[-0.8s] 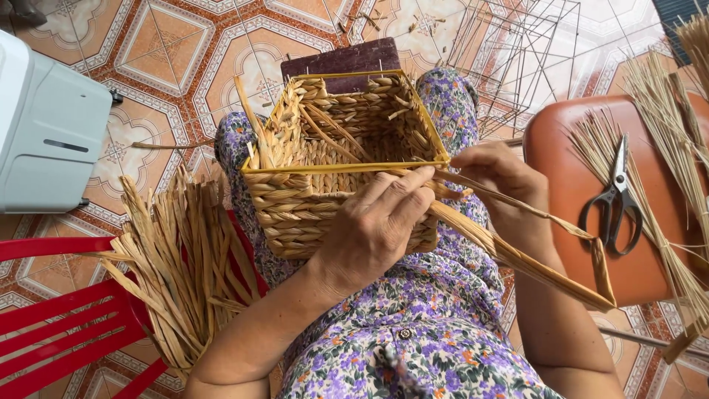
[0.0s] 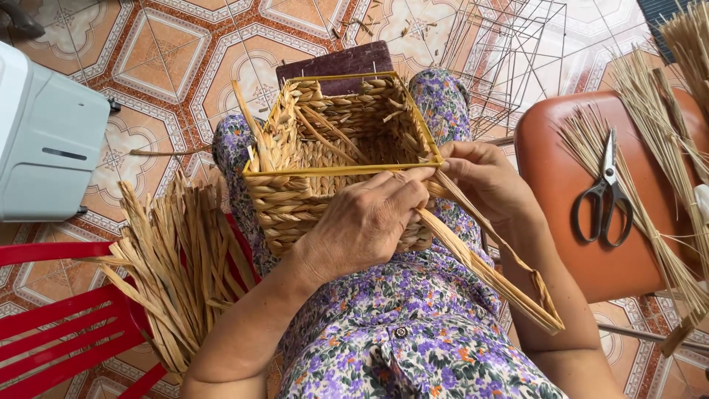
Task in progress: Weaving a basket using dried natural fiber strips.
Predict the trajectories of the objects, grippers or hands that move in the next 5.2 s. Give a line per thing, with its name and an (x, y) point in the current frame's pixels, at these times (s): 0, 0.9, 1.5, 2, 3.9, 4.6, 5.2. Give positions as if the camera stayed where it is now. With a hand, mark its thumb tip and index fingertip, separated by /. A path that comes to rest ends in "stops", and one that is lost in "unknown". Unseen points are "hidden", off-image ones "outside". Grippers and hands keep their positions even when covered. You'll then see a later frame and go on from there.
black-handled scissors: (607, 186) (607, 186) (607, 186) hidden hidden (467, 171) (468, 185)
long dried fiber strip: (498, 242) (464, 128) (467, 132) (466, 144) (499, 151) stops
left hand: (408, 206)/(414, 200) (430, 216)/(416, 200) (417, 194)/(414, 162) (411, 176)/(409, 152) (350, 230)/(360, 223) (387, 224)/(400, 205) (371, 199)/(382, 186)
right hand: (446, 162)/(435, 165) (495, 85)/(502, 90) (507, 96)/(508, 105) (586, 71)/(589, 61) unknown

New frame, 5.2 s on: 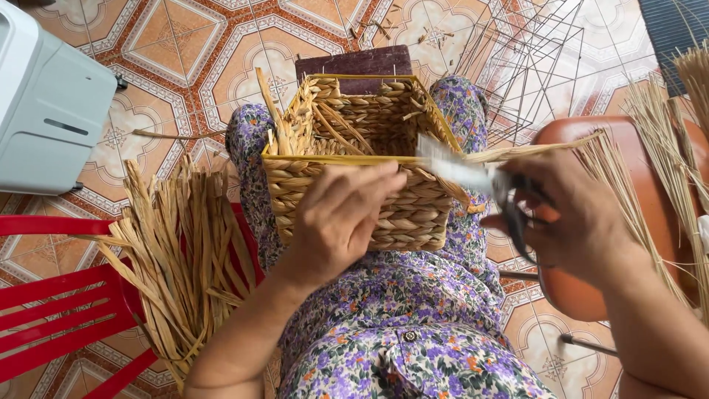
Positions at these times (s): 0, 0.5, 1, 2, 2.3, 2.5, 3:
black-handled scissors: (493, 186) (438, 229) (425, 223) (624, 240) (644, 243) stops
long dried fiber strip: (532, 150) (532, 150) (532, 150) (532, 150) (532, 150) (519, 162) (522, 155)
left hand: (387, 195)/(401, 182) (421, 147)/(439, 145) (414, 155)/(429, 158) (435, 162)/(454, 139) (422, 192)/(446, 145) (426, 181)/(441, 159) (421, 164)/(454, 139)
right hand: (488, 222)/(501, 169) (448, 235)/(432, 200) (436, 228)/(422, 190) (613, 225)/(638, 211) (501, 164)/(520, 128) (493, 170)/(503, 158) (463, 219)/(470, 204)

